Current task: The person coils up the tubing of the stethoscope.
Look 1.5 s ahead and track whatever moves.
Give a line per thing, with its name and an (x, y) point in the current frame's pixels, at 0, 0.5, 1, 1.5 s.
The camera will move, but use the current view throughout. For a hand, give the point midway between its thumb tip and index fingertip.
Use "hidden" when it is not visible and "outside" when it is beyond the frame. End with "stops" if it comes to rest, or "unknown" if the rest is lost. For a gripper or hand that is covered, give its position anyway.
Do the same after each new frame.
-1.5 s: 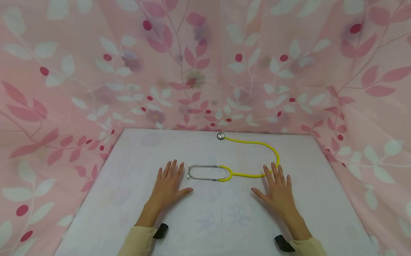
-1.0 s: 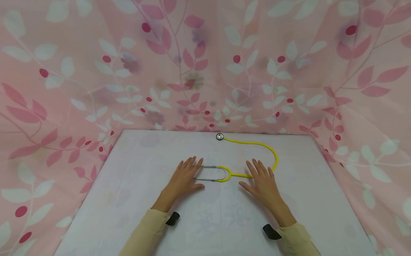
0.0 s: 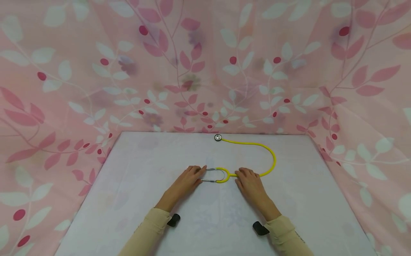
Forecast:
right hand: (235, 178) (238, 181) (249, 179) (242, 175)

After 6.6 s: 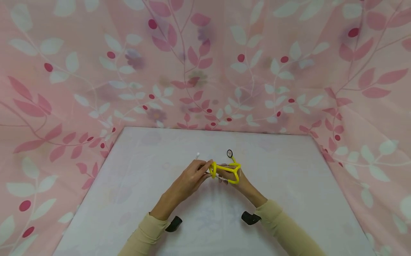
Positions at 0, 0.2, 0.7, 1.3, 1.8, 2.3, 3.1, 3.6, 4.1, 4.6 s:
yellow stethoscope: (223, 169) (222, 166) (222, 162) (209, 155) (210, 159) (212, 165) (219, 171) (218, 168) (217, 166) (211, 160)
left hand: (211, 171) (209, 168) (208, 166) (198, 160) (200, 164) (202, 169) (209, 175) (210, 170) (208, 168) (202, 164)
right hand: (213, 170) (211, 172) (211, 177) (211, 188) (215, 188) (219, 172) (219, 162) (217, 164) (215, 169) (217, 180)

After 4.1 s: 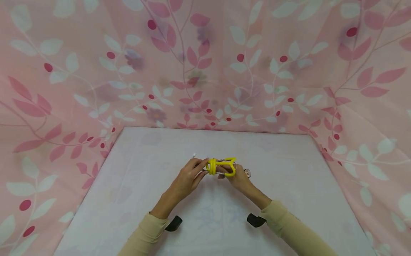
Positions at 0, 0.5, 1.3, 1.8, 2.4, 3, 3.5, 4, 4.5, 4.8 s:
yellow stethoscope: (216, 165) (211, 160) (208, 162) (213, 168) (219, 172) (220, 169) (214, 161) stops
left hand: (207, 168) (201, 163) (199, 164) (204, 169) (210, 173) (210, 170) (205, 162) stops
right hand: (215, 168) (216, 179) (218, 188) (220, 168) (225, 160) (222, 166) (212, 176) (216, 176) (220, 176) (220, 173)

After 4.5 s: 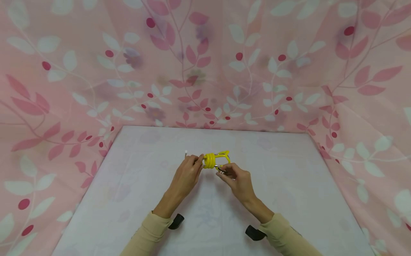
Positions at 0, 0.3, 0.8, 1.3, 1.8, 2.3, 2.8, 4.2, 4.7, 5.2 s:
yellow stethoscope: (212, 161) (212, 161) (212, 160) (212, 161) (213, 165) (216, 167) stops
right hand: (219, 174) (219, 171) (223, 164) (224, 163) (223, 166) (227, 168) (225, 164) (223, 169) stops

